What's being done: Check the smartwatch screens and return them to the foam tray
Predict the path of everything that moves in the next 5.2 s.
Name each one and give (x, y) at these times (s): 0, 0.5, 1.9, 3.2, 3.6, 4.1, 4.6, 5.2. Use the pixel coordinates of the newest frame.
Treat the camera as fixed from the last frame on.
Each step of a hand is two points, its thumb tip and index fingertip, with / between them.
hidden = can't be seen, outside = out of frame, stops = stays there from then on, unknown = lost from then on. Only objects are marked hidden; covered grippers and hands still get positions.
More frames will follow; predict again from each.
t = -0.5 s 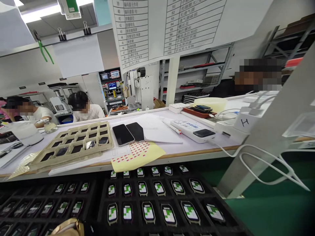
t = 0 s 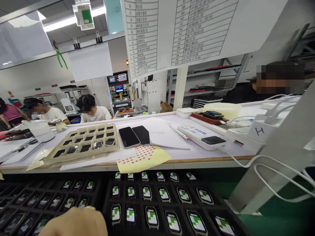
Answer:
cream-cased smartwatch: hidden (135, 177) (150, 148) (149, 148) (149, 148) (149, 149) (150, 149) (145, 148)

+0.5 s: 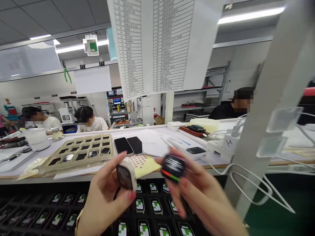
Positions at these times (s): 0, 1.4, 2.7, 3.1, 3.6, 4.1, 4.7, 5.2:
cream-cased smartwatch: (126, 176) (141, 156) (141, 156) (141, 156) (141, 156) (142, 157) (137, 154) outside
purple-cased smartwatch: hidden (157, 157) (154, 158) (155, 158) (155, 160) (154, 158) (153, 158) outside
left hand: (131, 195)/(123, 158) (149, 161)/(141, 144) (145, 159)/(141, 145) (145, 159)/(142, 145) (142, 155)/(141, 146) (145, 159)/(143, 147) (143, 158)/(138, 143) outside/(128, 219)

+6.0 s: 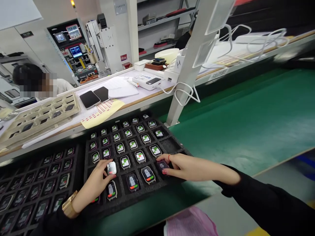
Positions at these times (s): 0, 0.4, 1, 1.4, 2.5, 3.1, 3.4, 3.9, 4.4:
cream-cased smartwatch: (125, 162) (125, 162) (125, 162) (127, 162) (123, 146) (71, 184) (75, 202) stops
cream-cased smartwatch: (156, 151) (156, 151) (156, 151) (157, 152) (140, 141) (119, 164) (124, 189) (111, 216) (112, 213)
left hand: (113, 173)/(114, 161) (114, 168)/(113, 156) (123, 156)/(123, 161) (124, 157)/(126, 160) (130, 155)/(122, 132) (74, 189)/(64, 171) (84, 197)/(71, 189) (79, 201)/(70, 193) (80, 203)/(70, 191)
right hand: (162, 168)/(156, 162) (169, 147)/(165, 154) (158, 144)/(156, 148) (156, 145)/(153, 149) (133, 136)/(131, 140) (110, 165)/(111, 159) (113, 198)/(116, 195) (111, 222)/(106, 218) (108, 220)/(104, 219)

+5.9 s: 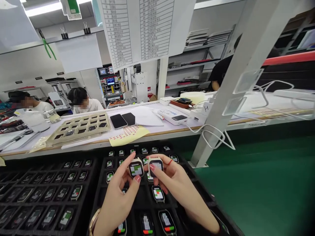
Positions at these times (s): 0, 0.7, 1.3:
left hand: (138, 174)/(132, 153) (134, 169)/(134, 153) (133, 167)/(134, 154)

